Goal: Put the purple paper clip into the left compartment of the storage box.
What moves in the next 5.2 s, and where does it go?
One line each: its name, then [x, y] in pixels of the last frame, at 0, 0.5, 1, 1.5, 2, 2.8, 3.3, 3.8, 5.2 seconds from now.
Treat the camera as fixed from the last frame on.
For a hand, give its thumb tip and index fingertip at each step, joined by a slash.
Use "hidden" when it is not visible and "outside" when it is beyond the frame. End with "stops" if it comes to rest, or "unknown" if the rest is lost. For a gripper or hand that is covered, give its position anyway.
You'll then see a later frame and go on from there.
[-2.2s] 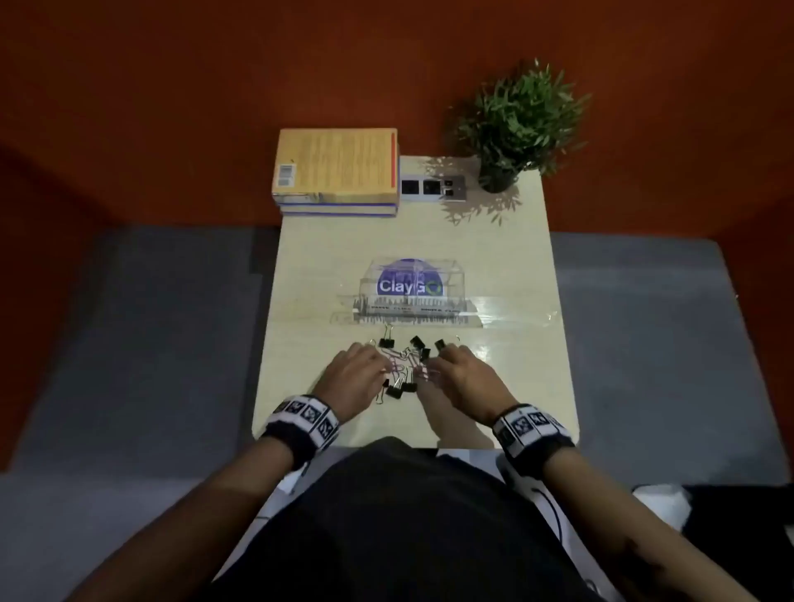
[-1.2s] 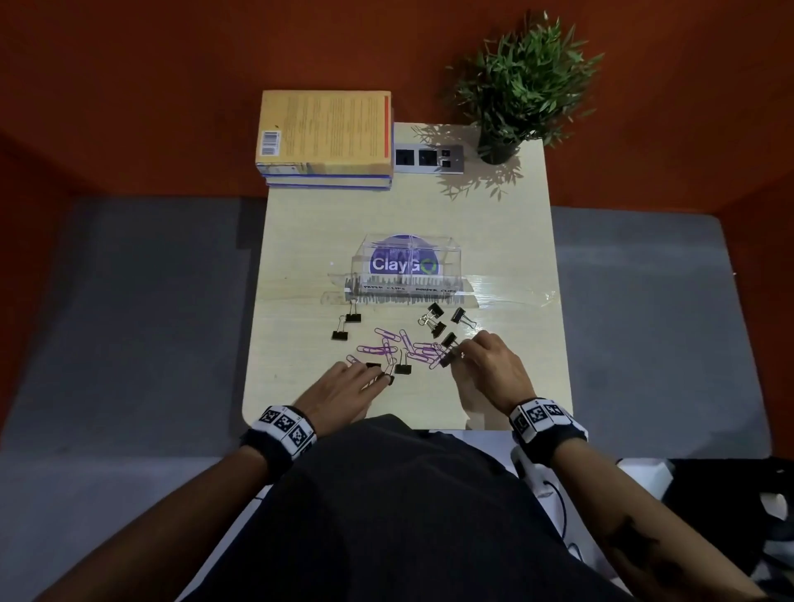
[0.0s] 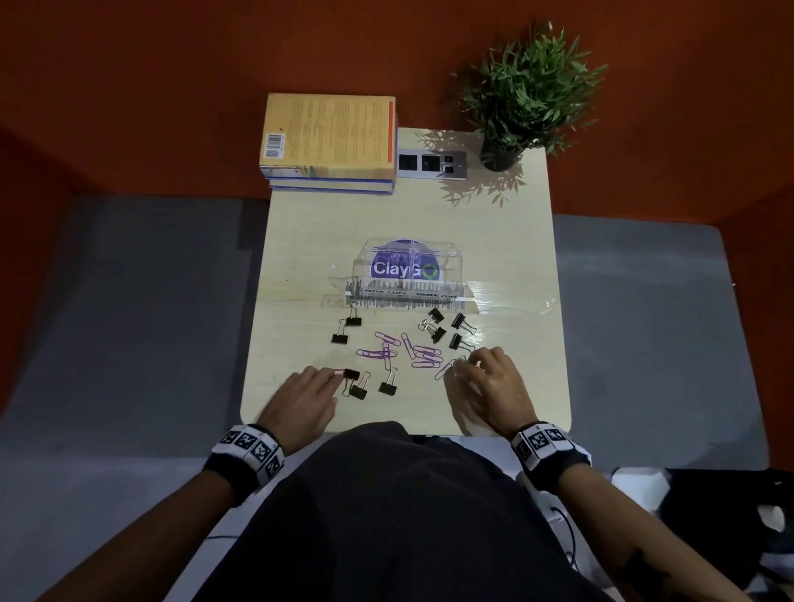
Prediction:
black binder clip: [351, 375] [378, 370] stops
black binder clip: [458, 375] [466, 373] [475, 372] stops
bunch of purple paper clips: [380, 349] [389, 347] [387, 345] [387, 326] [395, 266] [386, 266] stops
bunch of purple paper clips: [424, 356] [413, 354] [405, 347] [410, 343] [413, 270] [399, 275] [399, 275] [399, 275] hidden
bunch of purple paper clips: hidden hidden hidden hidden [382, 346] [386, 344] [386, 340] [407, 352] [387, 268]
left hand: [333, 402]/[336, 380] [361, 366]/[388, 339] [361, 357]/[369, 355] [375, 333]/[378, 329] [386, 273]/[393, 267] [387, 355]/[384, 335] [375, 343]/[379, 341] [392, 351]/[412, 342] [383, 279]/[380, 282]
right hand: [464, 387]/[461, 371] [436, 373]/[422, 353] [416, 363]/[414, 355] [421, 351]/[423, 351] [419, 280]/[415, 279] [433, 367]/[432, 353] [429, 349]/[438, 358] [435, 361]/[442, 364] [503, 378]/[507, 379]

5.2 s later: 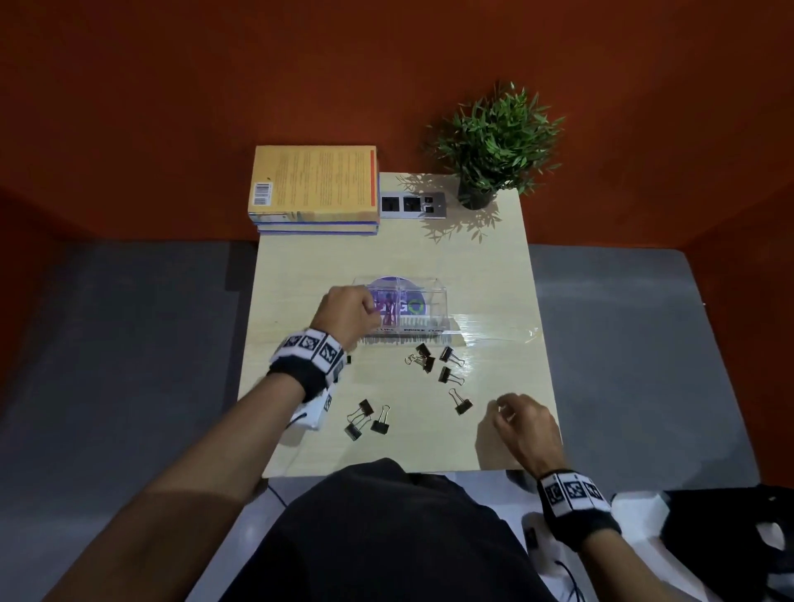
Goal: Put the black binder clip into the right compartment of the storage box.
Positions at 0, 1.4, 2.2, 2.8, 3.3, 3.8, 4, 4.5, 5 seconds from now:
black binder clip: [380, 427] [367, 429] [396, 405] stops
left hand: [371, 318]/[368, 320] [369, 447]/[377, 371] [367, 386]/[373, 370] [406, 333]/[409, 315] [377, 348]/[374, 332] [375, 394]/[381, 369] [374, 389]/[379, 370] [347, 413]/[347, 397] [356, 390]/[360, 383]
right hand: [494, 410]/[497, 410] [396, 437]/[392, 365] [424, 383]/[424, 374] [444, 375]/[446, 375] [438, 327]/[441, 325] [417, 399]/[424, 380] [426, 388]/[428, 380] [424, 392]/[401, 358] [424, 376]/[426, 368]

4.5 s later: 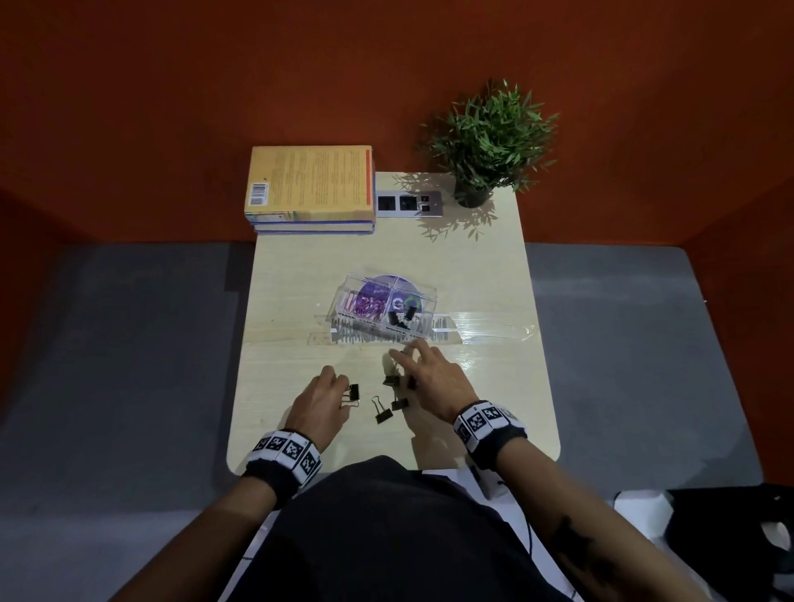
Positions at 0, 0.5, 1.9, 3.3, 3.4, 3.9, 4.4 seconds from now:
black binder clip: [383, 416] [383, 416] [384, 410] [375, 388] [376, 383] [414, 308] hidden
left hand: [343, 411]/[343, 395] [352, 388]/[356, 381] [401, 418]/[374, 375] [361, 391]/[373, 385] [368, 389]/[377, 381] [411, 317]/[418, 311] [382, 385]/[394, 378]
right hand: [420, 389]/[396, 356] [419, 374]/[421, 366] [421, 386]/[425, 368] [422, 349]/[423, 340] [411, 332]/[416, 311] [424, 374]/[422, 364] [447, 384]/[450, 384]

